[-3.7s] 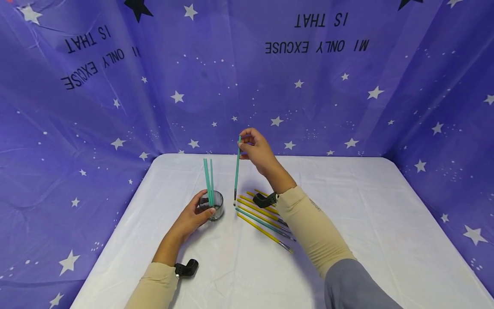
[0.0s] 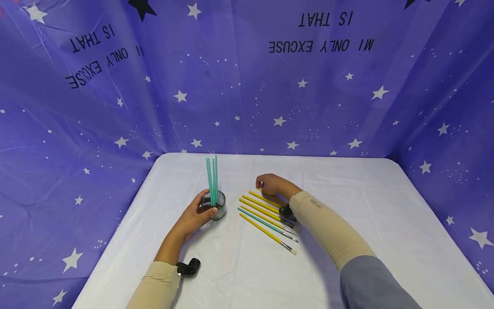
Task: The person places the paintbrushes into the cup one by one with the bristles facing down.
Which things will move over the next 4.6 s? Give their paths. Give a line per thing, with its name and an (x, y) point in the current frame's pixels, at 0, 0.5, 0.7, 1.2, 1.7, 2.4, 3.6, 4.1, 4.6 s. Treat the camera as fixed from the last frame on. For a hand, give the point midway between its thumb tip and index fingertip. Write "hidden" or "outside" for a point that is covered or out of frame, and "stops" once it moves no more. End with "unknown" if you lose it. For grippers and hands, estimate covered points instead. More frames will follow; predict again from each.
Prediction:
thin yellow paintbrush: (283, 201) (282, 200) (281, 197) (277, 193) (269, 192) (255, 188) (226, 171) (221, 184) (219, 185)
right hand: (262, 192) (261, 186) (261, 183) (258, 176) (254, 168) (247, 160) (230, 144) (220, 158) (221, 161)

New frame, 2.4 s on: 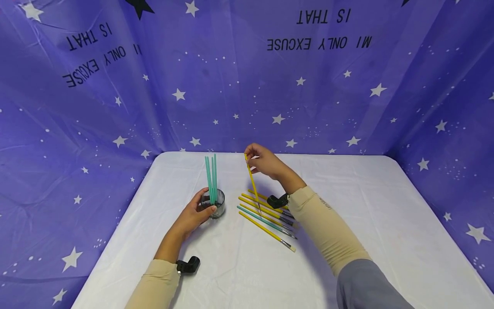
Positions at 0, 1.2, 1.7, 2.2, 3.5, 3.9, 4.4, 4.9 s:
thin yellow paintbrush: (254, 186) (225, 170) (220, 182) stops
right hand: (246, 159) (229, 143) (219, 157) (220, 160) (249, 188) (250, 191) (252, 192) (251, 183)

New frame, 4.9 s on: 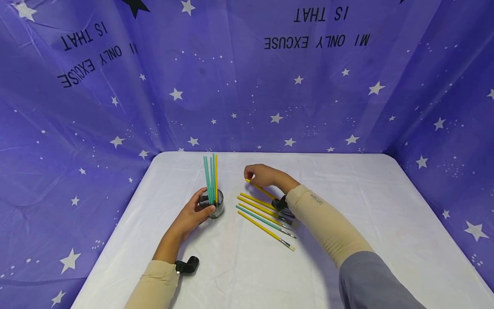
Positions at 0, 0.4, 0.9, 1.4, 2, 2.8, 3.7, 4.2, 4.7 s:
thick yellow paintbrush: (270, 196) (265, 190) (257, 182) (246, 175) (232, 163) (219, 178) stops
right hand: (249, 182) (243, 173) (240, 158) (242, 143) (237, 131) (219, 150) (226, 172) (239, 187) (244, 198)

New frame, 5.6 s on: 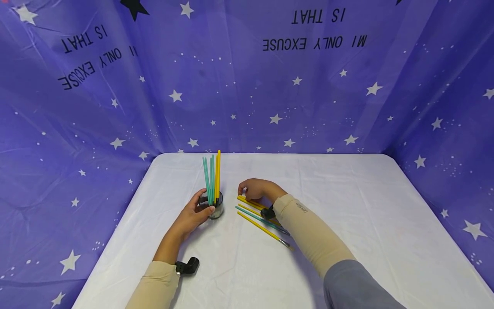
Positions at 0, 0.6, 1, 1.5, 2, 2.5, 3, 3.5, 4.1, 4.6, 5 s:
thick yellow paintbrush: (267, 209) (267, 206) (265, 201) (258, 195) (238, 186) (227, 171) (221, 173) (219, 181) stops
right hand: (245, 199) (246, 196) (243, 188) (236, 174) (229, 154) (229, 138) (224, 145) (219, 156) (224, 164) (232, 187) (239, 196)

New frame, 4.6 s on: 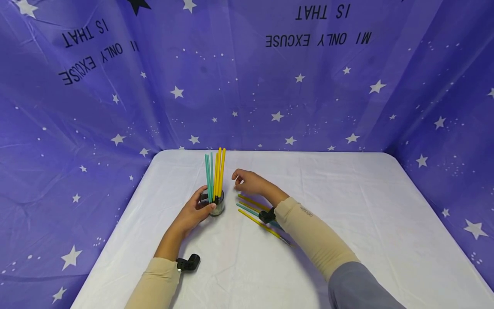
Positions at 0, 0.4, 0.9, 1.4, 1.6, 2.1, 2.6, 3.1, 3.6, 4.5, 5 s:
thick yellow paintbrush: (268, 210) (268, 210) (268, 210) (268, 210) (267, 208) (262, 199) (248, 193) (232, 174) (226, 164) (221, 178) (222, 179)
right hand: (234, 184) (241, 194) (241, 199) (243, 198) (243, 195) (238, 180) (230, 163) (229, 141) (230, 134) (221, 153) (225, 173)

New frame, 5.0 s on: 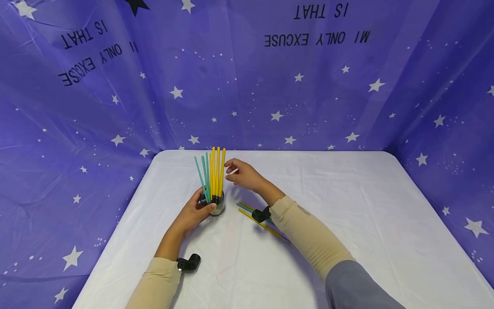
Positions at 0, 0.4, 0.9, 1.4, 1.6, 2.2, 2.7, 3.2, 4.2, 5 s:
thin yellow paintbrush: (267, 216) (267, 216) (267, 216) (268, 217) (268, 217) (268, 216) (264, 212) (261, 201) (234, 170) (223, 179)
right hand: (224, 173) (233, 194) (241, 204) (242, 206) (242, 205) (242, 204) (241, 196) (241, 184) (234, 141) (225, 152)

